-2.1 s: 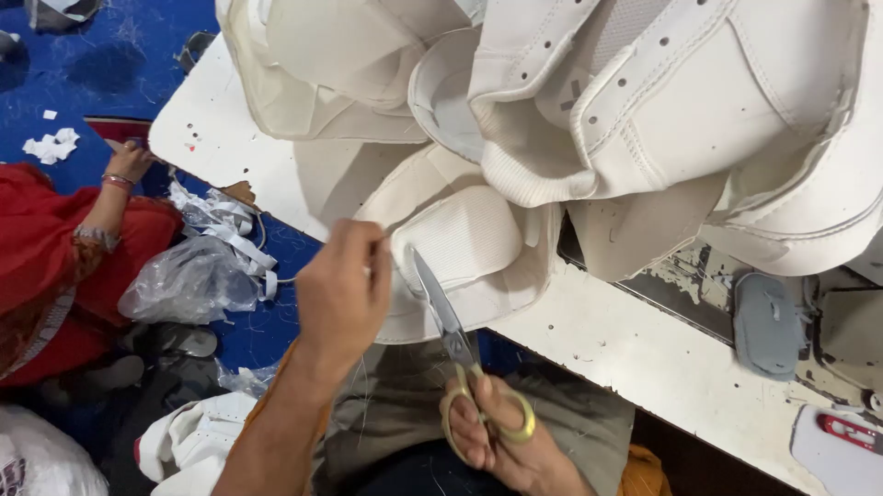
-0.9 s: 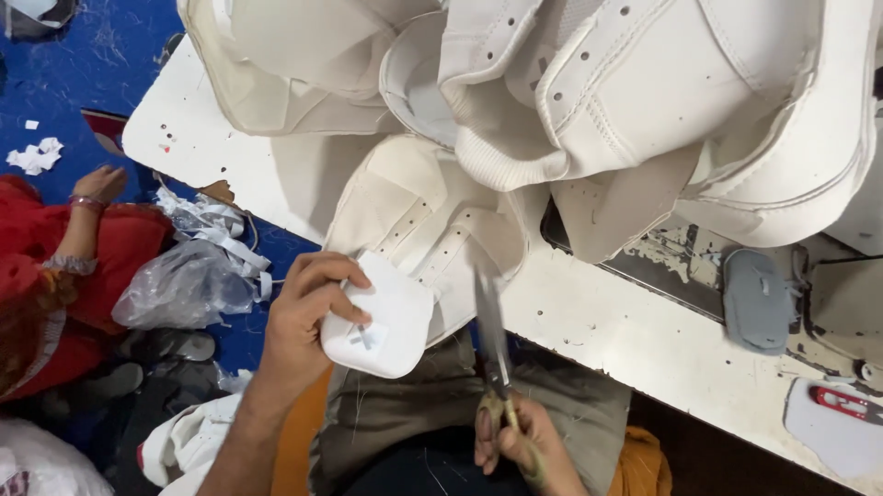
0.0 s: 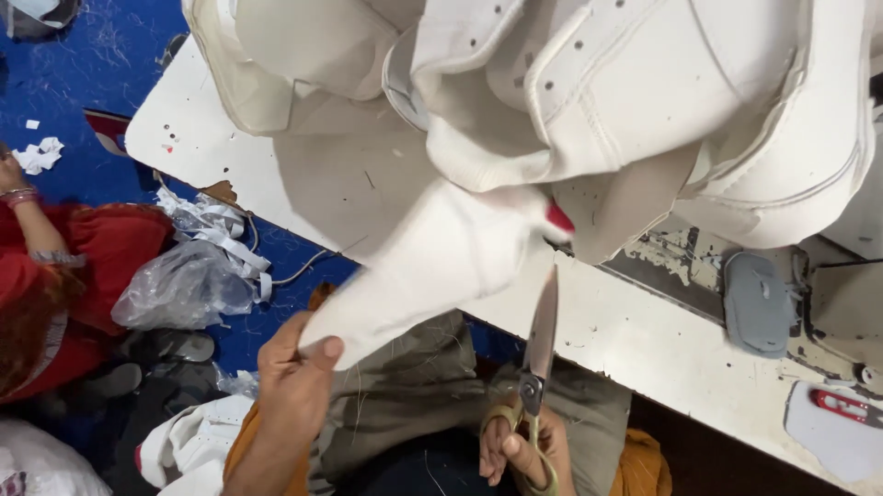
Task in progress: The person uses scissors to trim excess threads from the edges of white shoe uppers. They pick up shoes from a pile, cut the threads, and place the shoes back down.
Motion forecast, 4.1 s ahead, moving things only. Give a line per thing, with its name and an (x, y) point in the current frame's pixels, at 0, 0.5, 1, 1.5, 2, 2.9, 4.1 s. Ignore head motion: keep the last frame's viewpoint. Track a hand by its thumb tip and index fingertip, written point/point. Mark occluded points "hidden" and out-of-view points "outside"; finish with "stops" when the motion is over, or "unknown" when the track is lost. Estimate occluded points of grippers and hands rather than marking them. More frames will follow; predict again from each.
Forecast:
scissors with brass handles: (533, 389) (492, 387) (460, 351) (468, 359) (475, 364) (428, 386) hidden
white shoe upper with red heel tab: (435, 265) (414, 264) (423, 277) (63, 315) hidden hidden hidden
white shoe upper with red heel tab: (304, 52) (304, 52) (304, 52) (304, 52) (304, 52) (163, 218) (134, 211)
left hand: (335, 341)/(343, 332) (320, 296)/(336, 283) (332, 311)/(358, 294) (194, 466)/(225, 361) (333, 127)/(358, 129) (170, 289)/(170, 272) (76, 328)/(76, 322)
right hand: (507, 431)/(504, 444) (481, 437)/(485, 447) (507, 388)/(458, 409) (487, 399)/(475, 422) (492, 411)/(476, 424) (427, 429)/(449, 422) unknown

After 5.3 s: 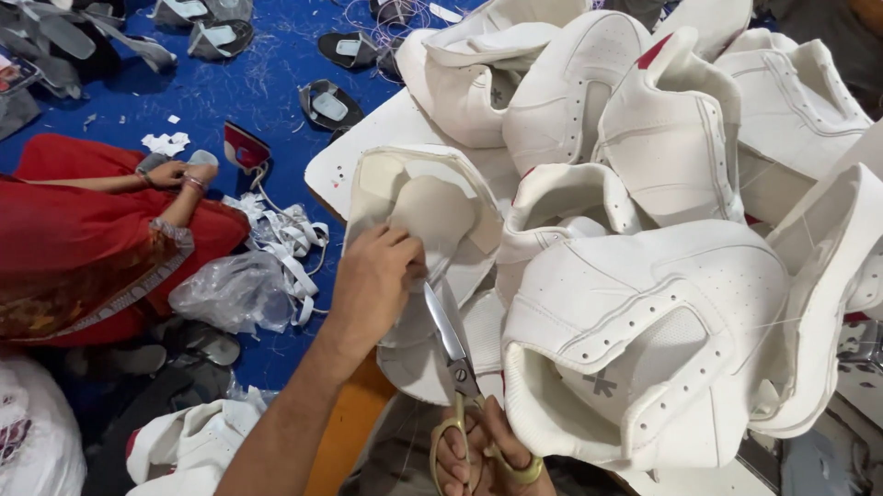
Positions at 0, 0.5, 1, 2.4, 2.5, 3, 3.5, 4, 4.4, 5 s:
scissors with brass handles: (462, 375) (447, 357) (433, 353) (447, 366) (441, 360) (426, 335) (552, 448) outside (560, 390) (595, 481)
white shoe upper with red heel tab: (421, 241) (425, 240) (424, 244) (423, 213) (427, 208) (426, 219) (417, 214) (430, 133) (519, 213) (621, 243)
left hand: (414, 275)/(418, 262) (407, 248)/(400, 247) (329, 227)/(321, 224) (404, 250)/(395, 242) (397, 238)/(389, 237) (372, 219)/(369, 225) (308, 264)/(306, 262) (469, 215)/(434, 130) (624, 303)/(554, 141) (557, 304)/(525, 252)
right hand: (491, 395)/(461, 447) (470, 371)/(456, 423) (460, 375)/(445, 425) (461, 386)/(445, 435) (457, 381)/(441, 430) (453, 344)/(429, 399) unknown

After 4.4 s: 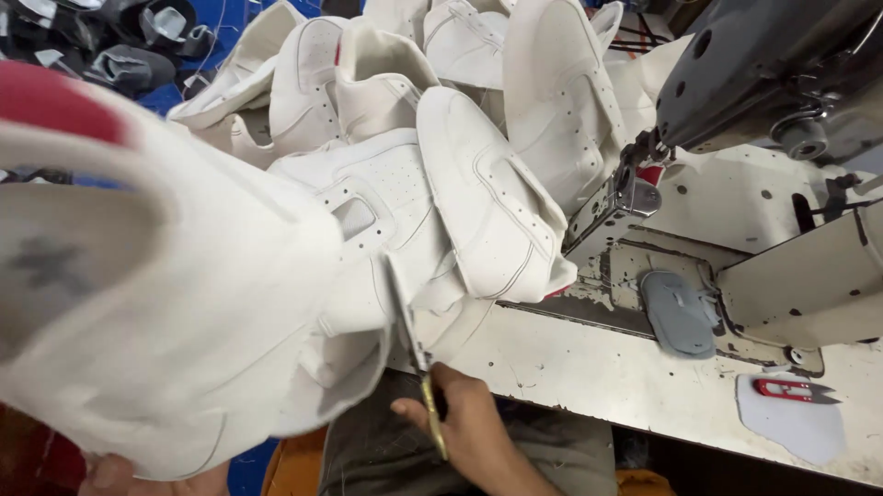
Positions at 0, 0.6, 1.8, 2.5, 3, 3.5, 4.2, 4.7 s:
scissors with brass handles: (421, 365) (492, 420) (486, 426) (479, 399) (506, 398) (515, 393) (514, 393) (469, 334)
white shoe upper with red heel tab: (159, 276) (398, 220) (399, 230) (390, 247) (377, 226) hidden hidden hidden
white shoe upper with red heel tab: (370, 227) (370, 227) (370, 227) (370, 227) (370, 227) (370, 227) (335, 225) (307, 209)
left hand: (82, 342)/(40, 234) (333, 307)/(297, 277) (404, 366)/(394, 329) (352, 344)/(343, 321) (322, 274)/(309, 255) (182, 478)/(169, 458) (368, 328)/(315, 287) (335, 310)/(322, 292)
right hand: (405, 400)/(432, 379) (471, 468)/(479, 470) (502, 484)/(479, 472) (475, 445)/(464, 456) (476, 439)/(481, 446) (490, 416)/(490, 432) (487, 433)/(497, 439) (467, 384)/(468, 390)

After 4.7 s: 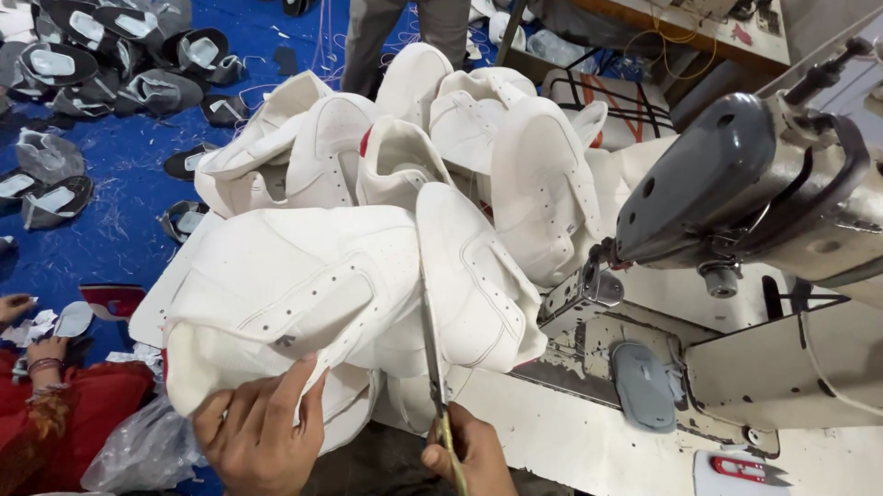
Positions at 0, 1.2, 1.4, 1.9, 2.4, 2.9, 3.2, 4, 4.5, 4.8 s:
scissors with brass handles: (440, 393) (410, 352) (402, 382) (518, 472) (473, 407) (483, 429) (459, 417) (506, 450) (440, 391) (454, 396)
white shoe upper with red heel tab: (297, 303) (325, 320) (210, 309) (358, 251) (436, 255) (423, 258) (432, 259) (430, 264) (436, 266) (440, 264)
left hand: (315, 369)/(305, 357) (274, 384)/(248, 358) (127, 416)/(129, 385) (250, 276)/(279, 307) (382, 324)/(377, 288) (424, 296)/(409, 290) (404, 288)/(396, 285) (347, 299)/(324, 270) (378, 274)/(371, 270) (365, 279)/(362, 278)
right hand: (430, 446)/(434, 444) (425, 390)/(403, 423) (414, 413)/(405, 447) (450, 470)/(452, 470) (458, 456)/(460, 462) (518, 481)/(471, 466) (499, 463)/(461, 482) (490, 461)/(471, 459) (496, 424)/(447, 463) (502, 420)/(450, 450)

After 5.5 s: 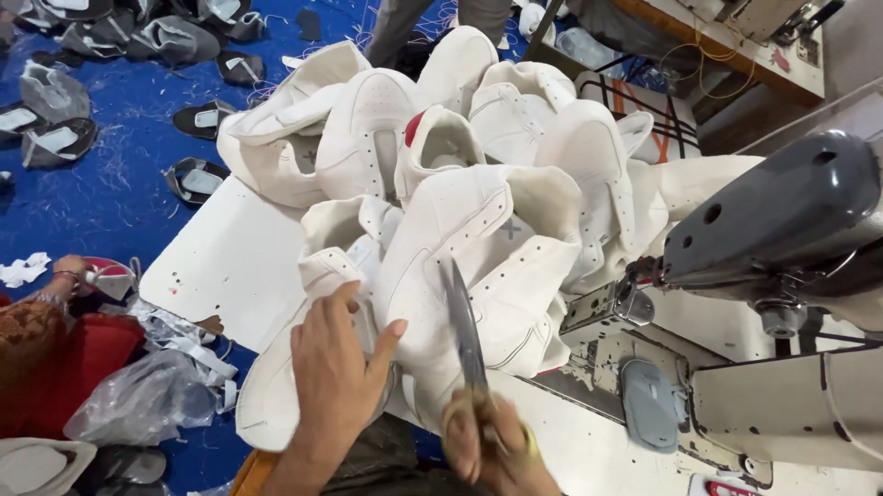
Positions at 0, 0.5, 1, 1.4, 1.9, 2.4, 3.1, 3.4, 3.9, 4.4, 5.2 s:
scissors with brass handles: (476, 383) (497, 383) (509, 444) (500, 417) (498, 412) (483, 424) (474, 386) (477, 380) (495, 392) (516, 407) (485, 351)
white shoe upper with red heel tab: (476, 269) (476, 248) (461, 252) (474, 259) (457, 255) (467, 257) (467, 255) (468, 256) (462, 259) (465, 252) (475, 266)
left hand: (400, 321)/(357, 286) (418, 314)/(408, 281) (410, 349)/(440, 326) (445, 333)/(451, 288) (431, 303)/(431, 304) (430, 286)/(426, 283) (406, 290)/(402, 281) (404, 283)/(398, 283) (379, 282)/(373, 281) (373, 314)/(355, 291) (404, 278)/(384, 230)
right hand: (533, 417)/(463, 437) (490, 421)/(467, 415) (479, 480)/(486, 481) (473, 467)/(473, 476) (478, 455)/(478, 458) (528, 469)/(479, 476) (515, 414)/(475, 456) (517, 398)/(461, 417) unknown

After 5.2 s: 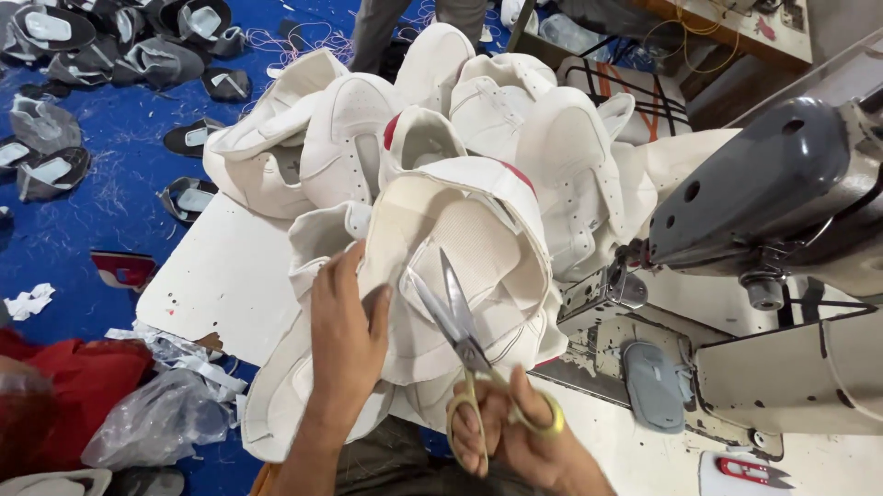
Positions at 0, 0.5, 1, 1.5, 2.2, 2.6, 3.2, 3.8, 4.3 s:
scissors with brass handles: (472, 355) (462, 341) (468, 364) (525, 382) (510, 419) (490, 435) (544, 435) (539, 413) (516, 423)
white shoe upper with red heel tab: (458, 269) (456, 265) (460, 267) (466, 270) (449, 272) (436, 271) (454, 285) (410, 274) hidden
left hand: (386, 287)/(360, 242) (377, 297)/(356, 250) (385, 295)/(360, 251) (404, 289)/(378, 240) (390, 365)/(384, 342) (370, 321)/(322, 284) (409, 392)/(408, 372) (353, 307)/(289, 246) (332, 458)/(319, 354)
right hand: (527, 365)/(478, 424) (502, 359)/(472, 403) (531, 383)/(475, 428) (571, 433)/(526, 450) (499, 460)/(494, 473) (509, 493)/(479, 480) (517, 477)/(511, 478) (518, 445)/(508, 463) (494, 457)/(488, 476)

